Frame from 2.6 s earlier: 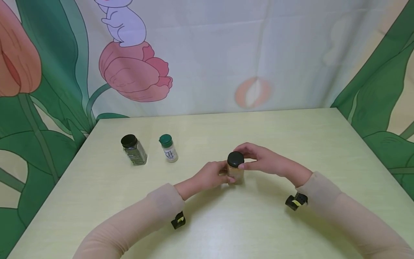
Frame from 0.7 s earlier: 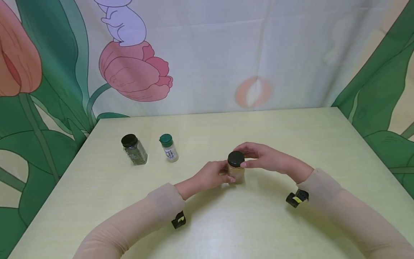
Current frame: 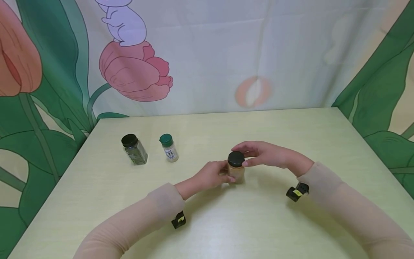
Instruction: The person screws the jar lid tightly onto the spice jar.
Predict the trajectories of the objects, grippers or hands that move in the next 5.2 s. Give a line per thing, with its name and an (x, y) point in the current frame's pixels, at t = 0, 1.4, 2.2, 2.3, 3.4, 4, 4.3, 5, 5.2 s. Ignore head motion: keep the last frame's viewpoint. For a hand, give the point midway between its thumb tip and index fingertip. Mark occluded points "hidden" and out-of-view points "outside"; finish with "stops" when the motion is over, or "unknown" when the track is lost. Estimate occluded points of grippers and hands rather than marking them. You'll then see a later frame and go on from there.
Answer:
spice jar with tan powder: (237, 172) (236, 172) (236, 172) (236, 172) (236, 172) (236, 171) (234, 170) (229, 167) (227, 166)
black jar lid: (236, 158) (236, 158) (236, 158) (236, 158) (236, 158) (236, 158) (234, 156) (228, 153) (227, 152)
left hand: (228, 169) (228, 169) (228, 169) (228, 169) (228, 169) (228, 169) (226, 167) (221, 163) (220, 163)
right hand: (229, 155) (229, 156) (229, 155) (229, 155) (229, 156) (230, 156) (241, 160) (247, 171) (248, 172)

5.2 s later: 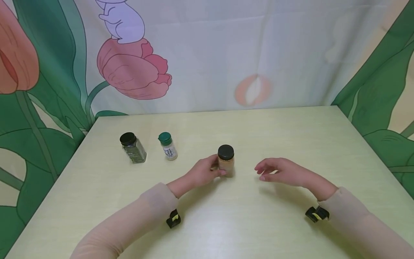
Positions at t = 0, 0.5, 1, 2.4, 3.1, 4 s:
spice jar with tan powder: (226, 165) (223, 163) (217, 158) (206, 150) (204, 148) (201, 147)
black jar lid: (226, 151) (221, 149) (216, 145) (205, 137) (202, 135) (199, 135)
left hand: (219, 161) (215, 158) (211, 155) (201, 148) (199, 146) (196, 145)

